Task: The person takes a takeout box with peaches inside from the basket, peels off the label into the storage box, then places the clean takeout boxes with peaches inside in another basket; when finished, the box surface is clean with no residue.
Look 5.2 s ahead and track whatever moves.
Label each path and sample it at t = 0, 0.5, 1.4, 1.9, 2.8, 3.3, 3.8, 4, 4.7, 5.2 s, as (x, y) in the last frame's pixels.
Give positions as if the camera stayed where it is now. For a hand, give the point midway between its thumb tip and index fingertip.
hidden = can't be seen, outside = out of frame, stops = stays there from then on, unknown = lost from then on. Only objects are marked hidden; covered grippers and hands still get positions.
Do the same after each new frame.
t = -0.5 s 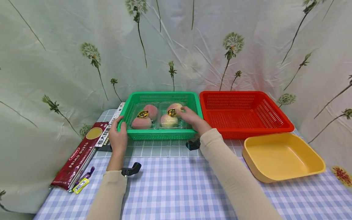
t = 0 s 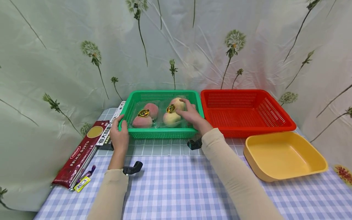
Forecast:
clear plastic box of yellow-pink peaches: (175, 112) (173, 113) (179, 108) (195, 118) (195, 151) (193, 154) stops
black and gold oval label: (171, 109) (170, 109) (178, 102) (201, 111) (198, 147) (195, 151) (195, 147) stops
left hand: (121, 117) (121, 117) (120, 118) (120, 117) (170, 130) (171, 139) (176, 144) stops
right hand: (176, 105) (173, 109) (189, 98) (213, 107) (205, 134) (202, 136) (200, 136) (202, 138) (200, 141) (199, 140)

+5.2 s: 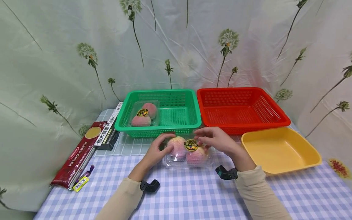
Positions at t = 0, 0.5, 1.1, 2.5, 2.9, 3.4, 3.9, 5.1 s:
black and gold oval label: (191, 145) (190, 146) (193, 148) (252, 145) (254, 148) stops
right hand: (195, 138) (191, 145) (193, 145) (252, 144) (255, 143) (271, 118) (276, 117) (271, 123)

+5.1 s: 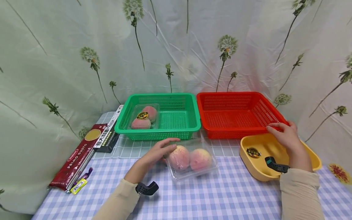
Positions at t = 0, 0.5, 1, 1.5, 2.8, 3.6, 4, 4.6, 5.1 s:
clear plastic box of yellow-pink peaches: (190, 159) (200, 155) (211, 114) (222, 108) (233, 117) (242, 116) stops
left hand: (176, 143) (182, 139) (187, 106) (208, 97) (225, 120) (231, 119) (219, 127) (191, 124) (168, 118)

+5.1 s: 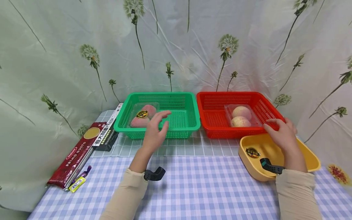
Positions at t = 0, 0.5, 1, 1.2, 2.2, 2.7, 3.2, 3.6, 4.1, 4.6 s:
clear plastic box of pink peaches: (144, 116) (144, 116) (144, 116) (144, 116) (144, 116) (142, 115) (145, 115) (155, 115) (160, 108) (172, 115)
black and gold oval label: (142, 114) (142, 114) (142, 114) (142, 114) (142, 114) (140, 113) (144, 112) (153, 113) (160, 103) (177, 111)
left hand: (167, 117) (139, 112) (121, 116) (119, 118) (118, 121) (117, 123) stops
right hand: (267, 123) (254, 116) (229, 115) (212, 117) (156, 117) (155, 117) (158, 114) (163, 112) (175, 102) (194, 104)

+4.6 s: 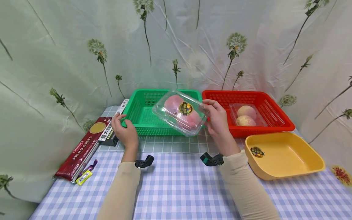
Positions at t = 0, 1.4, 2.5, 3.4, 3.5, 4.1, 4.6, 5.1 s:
clear plastic box of pink peaches: (181, 113) (200, 155) stops
black and gold oval label: (185, 109) (203, 151) (205, 148) (205, 149) (205, 149) (216, 145) (237, 133) (262, 131)
left hand: (122, 118) (188, 139) (188, 142) stops
right hand: (202, 102) (209, 139) (202, 146) (201, 144) (201, 144) (209, 140) (234, 130) (260, 127)

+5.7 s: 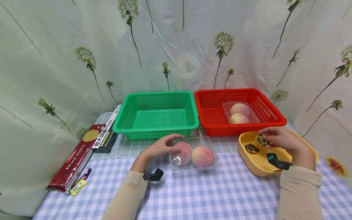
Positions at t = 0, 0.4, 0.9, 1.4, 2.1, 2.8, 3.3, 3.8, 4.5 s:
clear plastic box of pink peaches: (193, 154) (193, 154) (193, 154) (193, 155) (192, 160) (198, 146) (203, 121) (213, 105) (222, 107)
left hand: (181, 144) (181, 144) (181, 143) (180, 140) (183, 144) (183, 132) (185, 116) (199, 99) (211, 98)
right hand: (260, 136) (264, 141) (268, 133) (277, 119) (272, 119) stops

